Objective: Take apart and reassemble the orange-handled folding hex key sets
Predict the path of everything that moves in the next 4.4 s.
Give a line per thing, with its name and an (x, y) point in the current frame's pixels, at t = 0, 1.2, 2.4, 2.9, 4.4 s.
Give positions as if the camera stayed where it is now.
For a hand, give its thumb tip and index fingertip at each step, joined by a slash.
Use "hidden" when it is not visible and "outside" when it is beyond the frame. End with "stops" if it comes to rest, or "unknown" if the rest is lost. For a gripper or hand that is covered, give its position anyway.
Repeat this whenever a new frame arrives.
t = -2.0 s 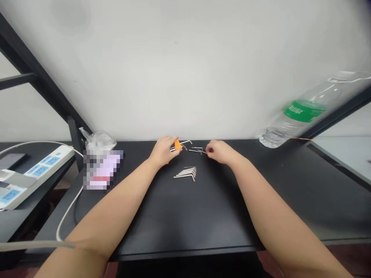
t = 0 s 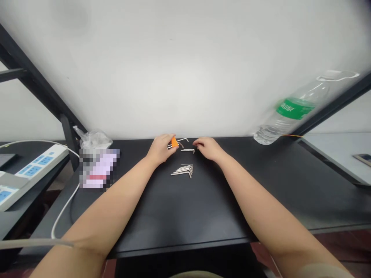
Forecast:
orange hex key holder: (174, 142) (178, 145) (169, 147) hidden hidden
bunch of silver hex keys: (187, 146) (187, 145) (181, 153) stops
left hand: (177, 147)/(177, 136) (180, 150)/(180, 140) (173, 148)/(169, 143) (175, 153)/(179, 149) (175, 155)/(177, 156)
right hand: (199, 145)/(193, 146) (192, 144)/(190, 143) (186, 153)/(184, 154) (187, 152)/(184, 154) (188, 146)/(187, 149)

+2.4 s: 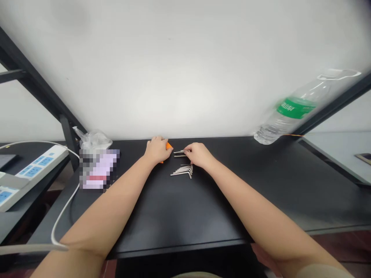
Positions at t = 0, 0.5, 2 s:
left hand: (173, 148)/(168, 144) (175, 153)/(179, 149) (175, 155)/(176, 156)

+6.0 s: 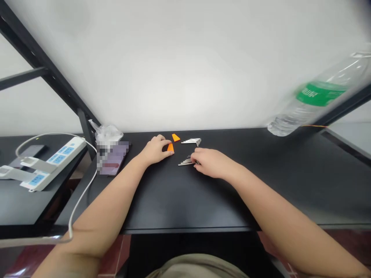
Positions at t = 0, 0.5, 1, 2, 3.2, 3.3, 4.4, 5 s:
orange hex key holder: (170, 148) (168, 145) (171, 147) (176, 156) (173, 151) stops
large silver hex key: (185, 164) (182, 154) (182, 150) (180, 162) (177, 158) (177, 158) (177, 159) hidden
silver hex key: (187, 162) (187, 162) (187, 162) hidden (183, 155) (181, 154) (177, 157) hidden
silver hex key: (187, 161) (187, 161) (187, 161) hidden hidden hidden (184, 158) (181, 154)
left hand: (173, 153)/(172, 143) (171, 151)/(170, 138) (175, 153)/(173, 139) (178, 163)/(184, 151) (178, 159)/(179, 147) (178, 159)/(180, 148) (173, 159)/(180, 148) (173, 161)/(179, 150)
right hand: (198, 165)/(196, 166) (194, 159)/(191, 160) (195, 151)/(188, 152) (184, 160)/(181, 162) (191, 157)/(189, 159) (190, 158)/(188, 159) (190, 164)/(194, 165) (191, 155)/(186, 158)

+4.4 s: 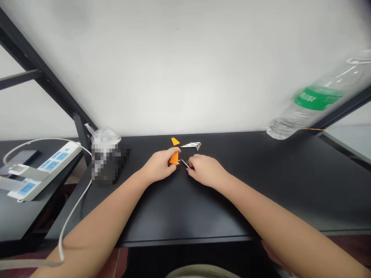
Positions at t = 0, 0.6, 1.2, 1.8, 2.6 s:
large silver hex key: (177, 164) hidden hidden (177, 169) (170, 168)
silver hex key: (178, 162) hidden hidden (177, 166) (169, 165)
silver hex key: (185, 163) (182, 159) (183, 161) (177, 164) (169, 163)
left hand: (173, 164)/(180, 153) (173, 166)/(180, 155) (178, 168)/(183, 159) (177, 170)/(180, 159) (126, 159)/(113, 150)
right hand: (191, 169)/(195, 171) (192, 161)/(187, 164) (192, 162)/(185, 162) (197, 161)/(196, 164) (199, 160)/(198, 161)

